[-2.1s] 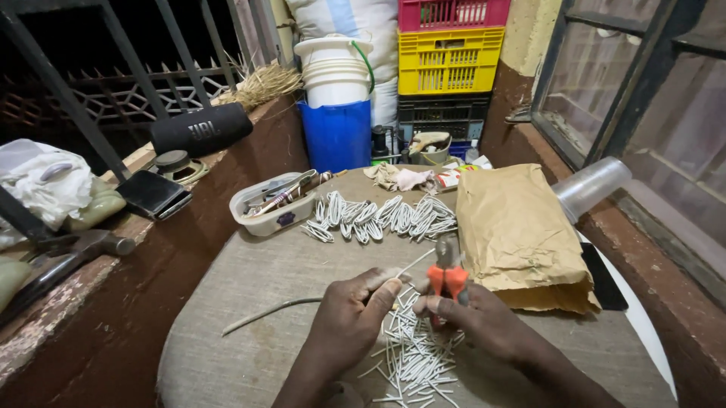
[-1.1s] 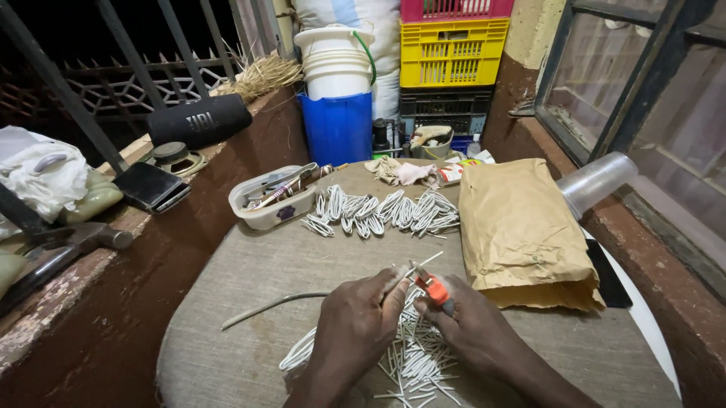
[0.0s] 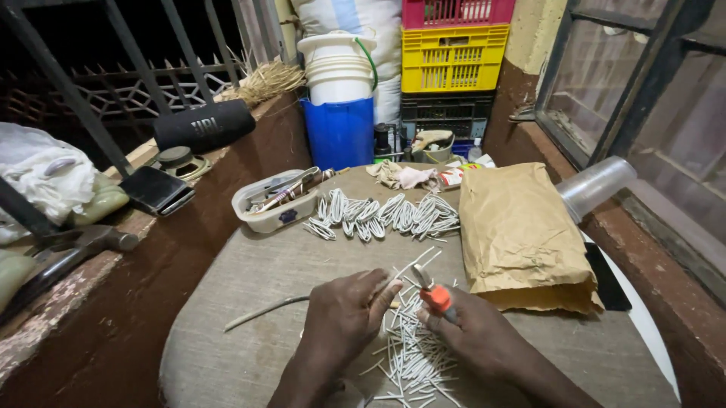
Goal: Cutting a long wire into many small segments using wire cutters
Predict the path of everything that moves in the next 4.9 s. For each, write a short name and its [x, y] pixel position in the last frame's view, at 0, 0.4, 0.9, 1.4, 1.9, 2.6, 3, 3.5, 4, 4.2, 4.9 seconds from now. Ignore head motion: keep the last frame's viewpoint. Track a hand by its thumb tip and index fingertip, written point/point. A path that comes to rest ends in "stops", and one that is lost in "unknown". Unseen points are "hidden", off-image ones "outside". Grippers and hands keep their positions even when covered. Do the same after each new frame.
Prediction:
orange-handled wire cutters: [438, 298] [437, 297] [448, 283] [433, 299] [438, 302] [430, 307] [426, 298] [442, 283] [433, 294] [433, 300] [424, 306]
long folded white wire: [396, 278] [403, 290] [399, 287] [403, 288] [398, 285] [401, 290] [394, 285] [381, 284] [373, 272] [377, 278] [385, 284]
left hand: [398, 286]/[390, 289] [407, 298]/[401, 287] [397, 300]/[389, 292] [407, 294]/[389, 317] [401, 291]/[397, 295] [403, 296]/[398, 301] [400, 290]/[399, 290] [400, 286]/[400, 296] [385, 278]/[377, 289] [390, 284]/[386, 297] [398, 289]/[394, 301]
right hand: [420, 313]/[419, 311] [418, 311]/[422, 309] [423, 295]/[422, 299] [424, 310]/[420, 340] [435, 326]/[439, 327] [413, 326]/[423, 330] [418, 315]/[434, 331] [421, 299]/[440, 312] [417, 310]/[435, 329] [439, 323]/[433, 318] [410, 326]/[412, 330]

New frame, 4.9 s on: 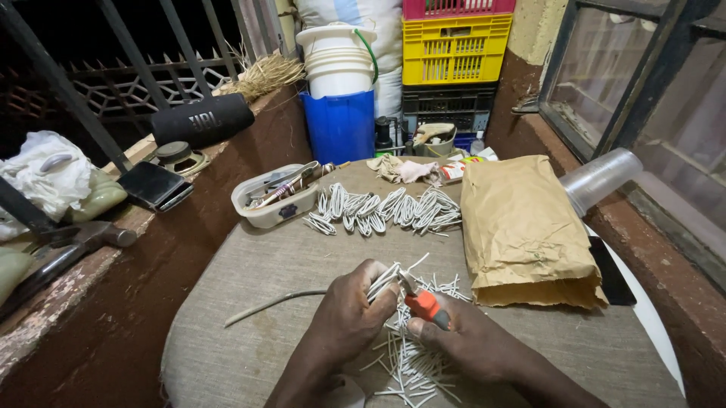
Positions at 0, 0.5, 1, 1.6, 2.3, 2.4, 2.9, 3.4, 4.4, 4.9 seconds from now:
orange-handled wire cutters: [423, 304] [430, 300] [434, 344] [449, 355] stops
long folded white wire: [385, 280] [402, 274] [391, 280] [413, 304] [407, 305] [390, 308] [436, 313] [430, 298] [434, 303] [433, 319]
left hand: [397, 286]/[394, 297] [412, 283]/[396, 277] [387, 263]/[396, 292] [417, 280]/[416, 304] [402, 268]/[402, 302] [362, 257]/[379, 274] [445, 341]/[433, 308] [430, 307]/[407, 297] [441, 307]/[452, 292] [433, 308]/[438, 337]
right hand: [410, 322]/[413, 326] [411, 313]/[429, 350] [426, 373]/[437, 349] [416, 298]/[420, 312] [412, 298]/[412, 306] [414, 289]/[419, 298] [453, 279]/[451, 286] [466, 259]/[438, 268] [457, 276]/[446, 277] [448, 280]/[431, 287]

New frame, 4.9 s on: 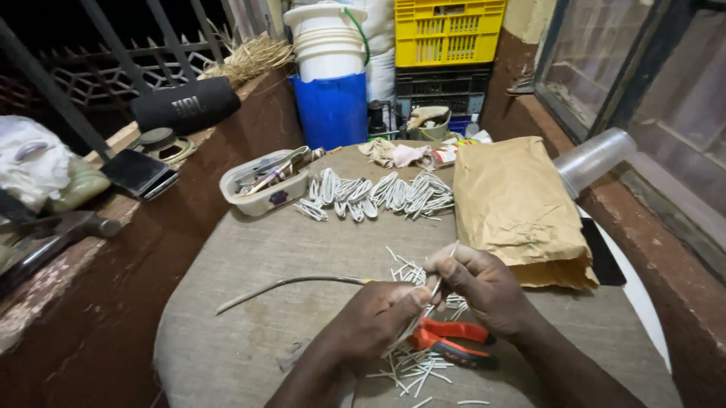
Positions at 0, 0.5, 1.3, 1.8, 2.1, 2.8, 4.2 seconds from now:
long folded white wire: [428, 303] [352, 283] [416, 272] [426, 273] [428, 274] [432, 299] [421, 267]
left hand: [428, 292]/[433, 321] [331, 245]/[346, 246] [425, 279]/[393, 277] [425, 281]/[396, 284] [430, 280]/[405, 286] [433, 296]/[401, 322] [408, 278]/[379, 280]
right hand: [443, 264]/[426, 271] [451, 255]/[430, 267] [533, 215]/[506, 216] [459, 257]/[461, 239] [460, 249]/[458, 250] [471, 242]/[446, 260] [568, 205]/[534, 205]

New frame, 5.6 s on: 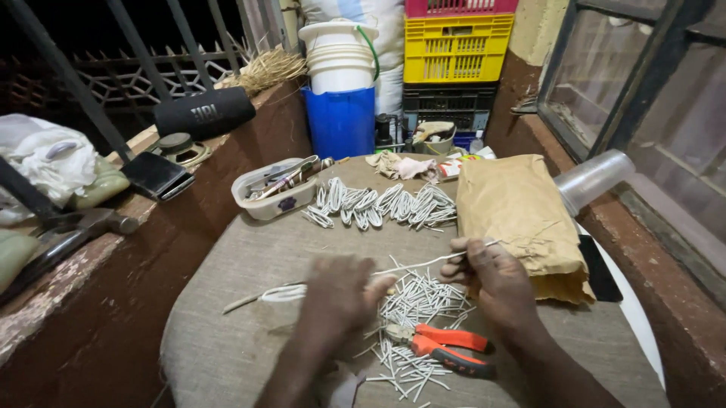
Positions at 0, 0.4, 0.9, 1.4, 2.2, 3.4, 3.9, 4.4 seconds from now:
orange-handled wire cutters: [438, 345] [438, 345] [438, 345] [438, 345] [438, 345] [431, 341] [439, 293] [440, 286]
long folded white wire: [380, 273] [393, 267] [393, 263] [409, 279] [432, 273] [400, 281] [393, 271] [394, 269]
left hand: [394, 281]/[373, 280] [381, 275]/[381, 266] [384, 276]/[369, 277] [416, 290]/[397, 288] [401, 301]/[432, 269] [410, 284]/[403, 276] [397, 277]/[394, 266] [397, 275]/[392, 264]
right hand: [475, 244]/[452, 246] [507, 229]/[480, 235] [540, 218]/[517, 221] [503, 233]/[482, 237] [492, 233]/[472, 247] [440, 382]/[432, 331] [448, 322]/[448, 311] [455, 315]/[445, 312]

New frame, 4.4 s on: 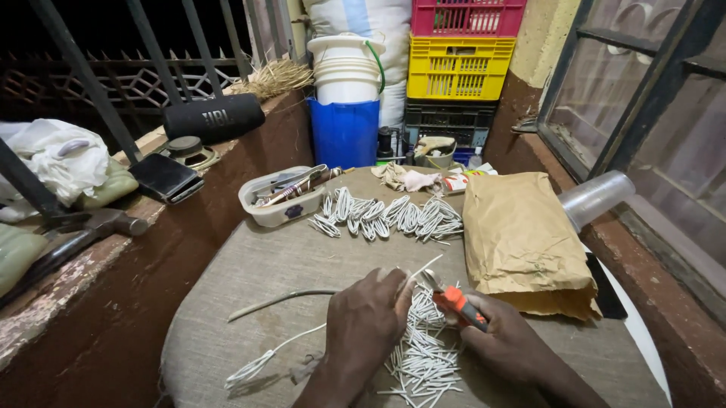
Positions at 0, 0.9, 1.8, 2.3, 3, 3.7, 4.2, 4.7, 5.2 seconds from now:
orange-handled wire cutters: [453, 300] [448, 300] [471, 287] [459, 300] [457, 299] [467, 296] [466, 296] [454, 305] [452, 304]
long folded white wire: [406, 282] [415, 286] [406, 280] [402, 279] [410, 277] [414, 285] [414, 284] [410, 283] [419, 290]
left hand: [410, 288]/[404, 277] [417, 294]/[412, 280] [401, 288]/[397, 277] [405, 285]/[409, 273] [408, 289]/[408, 271] [408, 294]/[409, 277] [416, 291]/[416, 289] [414, 288]/[410, 275] [423, 299]/[421, 283]
right hand: [466, 331]/[455, 328] [449, 332]/[436, 302] [452, 302]/[464, 318] [444, 320]/[432, 326] [441, 315]/[439, 315] [446, 311]/[442, 295] [441, 311]/[457, 338] [449, 329]/[431, 302] [435, 321]/[429, 300]

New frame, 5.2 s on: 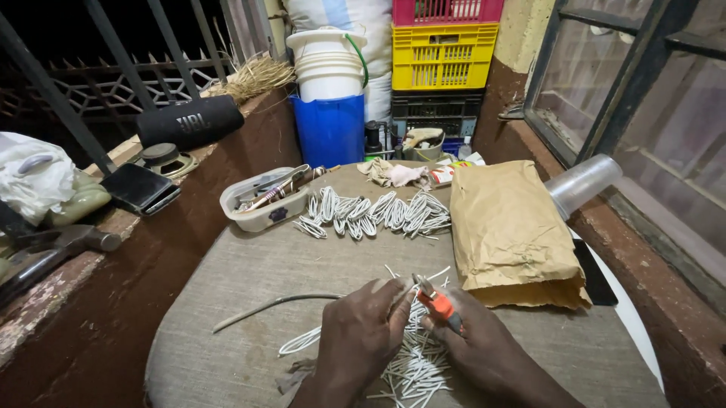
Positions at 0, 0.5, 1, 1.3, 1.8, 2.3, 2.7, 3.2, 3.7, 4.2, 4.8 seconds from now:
orange-handled wire cutters: [439, 304] [451, 295] [435, 317] [449, 304] [445, 306] [458, 298] [456, 304] [440, 296] [435, 296] [430, 301] [427, 304]
long folded white wire: [405, 291] [396, 288] [397, 284] [401, 282] [410, 293] [406, 289] [404, 287] [385, 281] [390, 281] [388, 280] [394, 289]
left hand: [409, 300]/[406, 284] [392, 297]/[377, 302] [392, 290]/[376, 313] [398, 289]/[389, 302] [411, 300]/[393, 304] [404, 301]/[389, 299] [403, 298]/[399, 313] [389, 289]/[378, 303] [391, 287]/[382, 303] [393, 284]/[386, 292] [403, 292]/[396, 289]
right hand: [423, 321]/[418, 299] [429, 315]/[427, 297] [416, 334]/[415, 350] [435, 325]/[426, 314] [427, 318]/[426, 315] [433, 315]/[431, 301] [429, 309]/[441, 346] [433, 314]/[425, 306] [439, 320]/[441, 330] [429, 322]/[428, 328] [421, 326]/[413, 316]

